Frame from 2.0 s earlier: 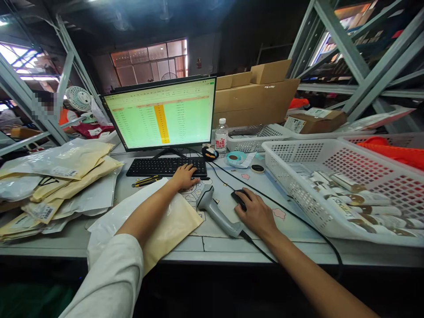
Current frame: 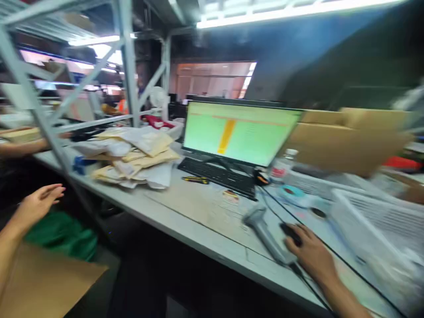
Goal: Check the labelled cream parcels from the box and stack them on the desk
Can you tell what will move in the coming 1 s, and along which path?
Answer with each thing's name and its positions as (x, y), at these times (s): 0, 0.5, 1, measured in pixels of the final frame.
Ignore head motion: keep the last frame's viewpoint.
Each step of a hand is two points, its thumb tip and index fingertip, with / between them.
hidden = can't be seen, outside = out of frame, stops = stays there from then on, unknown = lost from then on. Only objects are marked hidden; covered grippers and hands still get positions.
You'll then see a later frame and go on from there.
left hand: (65, 180)/(66, 182) (148, 154)/(136, 145) (150, 151)/(149, 142)
right hand: (283, 229)/(286, 223) (294, 238)/(290, 228) (289, 236)/(286, 227)

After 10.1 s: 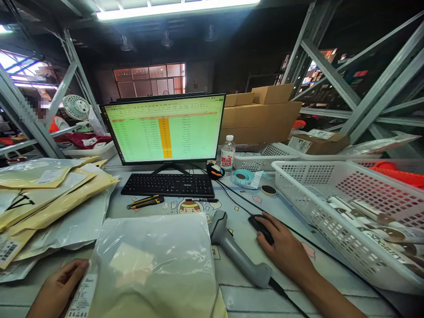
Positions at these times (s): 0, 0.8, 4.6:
cream and clear plastic parcel: (152, 268) (164, 278) hidden
cream and clear plastic parcel: (34, 173) (34, 173) (87, 244)
left hand: (89, 264)/(89, 266) (200, 200)/(198, 188) (121, 262)/(124, 259)

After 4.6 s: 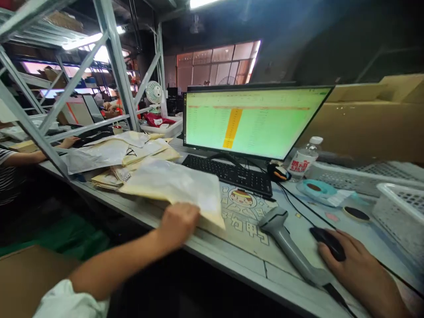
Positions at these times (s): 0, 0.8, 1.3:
cream and clear plastic parcel: (176, 187) (206, 218) (204, 218)
left hand: (193, 208)/(193, 207) (233, 297)/(241, 273) (248, 305)/(253, 274)

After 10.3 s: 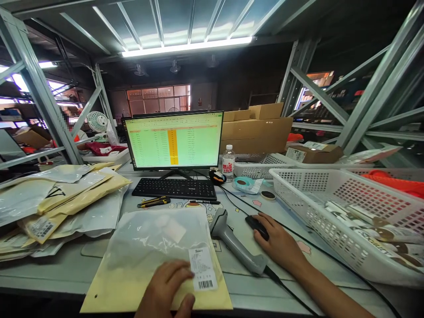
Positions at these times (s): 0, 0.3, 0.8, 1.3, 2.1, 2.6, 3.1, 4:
left hand: (189, 303)/(197, 278) (181, 293)/(185, 261) (178, 276)/(179, 258) (175, 274)/(177, 259) stops

